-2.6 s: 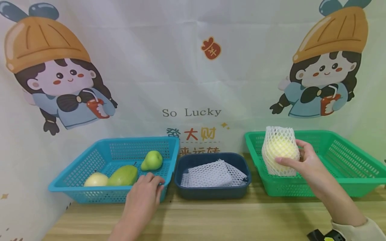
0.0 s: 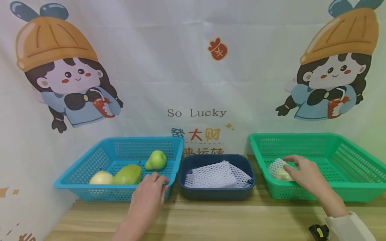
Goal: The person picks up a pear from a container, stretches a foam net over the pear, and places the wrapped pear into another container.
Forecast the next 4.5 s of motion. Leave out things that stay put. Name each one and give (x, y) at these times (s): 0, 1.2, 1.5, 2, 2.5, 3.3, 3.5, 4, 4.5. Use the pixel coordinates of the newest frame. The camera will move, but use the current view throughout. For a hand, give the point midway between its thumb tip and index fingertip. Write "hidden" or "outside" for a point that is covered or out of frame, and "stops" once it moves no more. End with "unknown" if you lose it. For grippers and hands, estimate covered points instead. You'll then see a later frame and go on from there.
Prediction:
large green pear: (127, 176) (127, 176) (127, 176) (127, 176) (127, 176) (131, 172) (131, 172) (133, 172) (136, 175)
left hand: (165, 179) (166, 179) (166, 179) (166, 179) (143, 162) (137, 164) (137, 165) (137, 168) (138, 170)
right hand: (271, 159) (228, 181) (228, 183) stops

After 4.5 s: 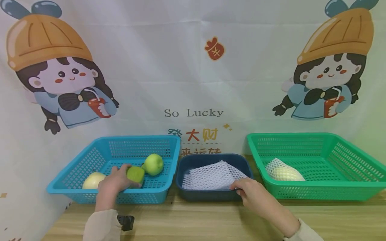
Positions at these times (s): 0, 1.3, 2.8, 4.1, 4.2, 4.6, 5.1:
large green pear: (133, 176) (139, 181) (135, 164) (177, 177) (182, 181) (200, 202) (209, 224)
left hand: (135, 172) (140, 175) (136, 157) (175, 168) (180, 171) (196, 194) (204, 216)

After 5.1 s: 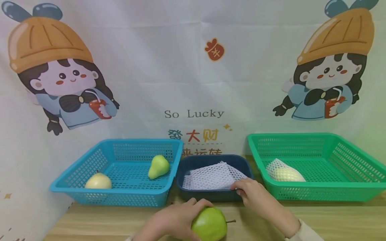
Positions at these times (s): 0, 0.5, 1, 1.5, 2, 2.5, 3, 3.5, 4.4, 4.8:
large green pear: (209, 225) (207, 223) (206, 223) (207, 222) (207, 222) (207, 223) (207, 222) (207, 222) (197, 220) (196, 218)
white foam net: (211, 177) (211, 177) (211, 177) (211, 177) (212, 176) (213, 177) (213, 178) (214, 175) (236, 168) (232, 180)
left hand: (204, 217) (202, 215) (200, 214) (201, 214) (200, 214) (199, 214) (200, 213) (200, 214) (191, 209) (190, 207)
right hand: (227, 185) (227, 185) (224, 180) (224, 174) (225, 175) (225, 179) (224, 178) (225, 171) (246, 157) (241, 165)

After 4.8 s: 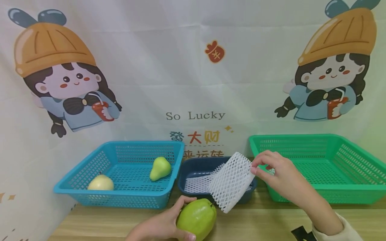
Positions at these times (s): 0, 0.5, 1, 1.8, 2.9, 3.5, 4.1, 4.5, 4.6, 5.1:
large green pear: (197, 220) (196, 219) (196, 220) (196, 219) (200, 220) (198, 219) (197, 220) (209, 222) (212, 223) (209, 224)
white foam net: (232, 182) (226, 188) (226, 190) (222, 202) (220, 215) (222, 208) (219, 202) (210, 193) (211, 193) (206, 202)
left hand: (191, 208) (191, 209) (191, 209) (191, 209) (196, 208) (193, 210) (191, 209) (193, 215) (192, 216) (192, 207)
right hand: (242, 166) (234, 171) (232, 173) (226, 189) (219, 205) (232, 183) (208, 216) (209, 203) (209, 202) (207, 207)

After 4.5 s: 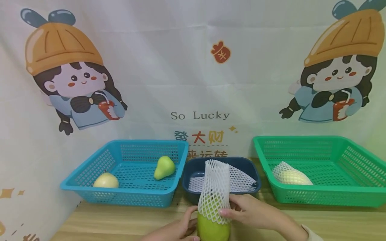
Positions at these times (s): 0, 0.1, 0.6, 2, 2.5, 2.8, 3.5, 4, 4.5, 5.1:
large green pear: (213, 221) (216, 222) (213, 223) (214, 223) (213, 223) (213, 225) (214, 228) stops
white foam net: (215, 192) (216, 192) (210, 201) (212, 206) (210, 199) (209, 202) (212, 207) (211, 206) (211, 206) (212, 210)
left hand: (197, 214) (197, 215) (196, 206) (200, 209) (199, 217) (195, 228) (195, 219) (203, 216) (208, 215) (209, 223)
right hand: (213, 203) (214, 202) (211, 206) (217, 212) (219, 208) (220, 213) (222, 210) (212, 220) (210, 222) (210, 227)

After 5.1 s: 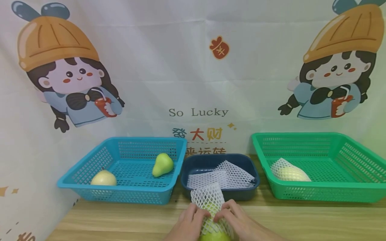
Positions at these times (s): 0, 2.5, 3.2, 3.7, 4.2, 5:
large green pear: (213, 226) (209, 219) (204, 220) (216, 222) stops
white foam net: (210, 208) (209, 210) (209, 207) (220, 208) (219, 210) (218, 206)
right hand: (209, 225) (218, 213) (216, 226) (226, 231) (221, 208) (215, 217)

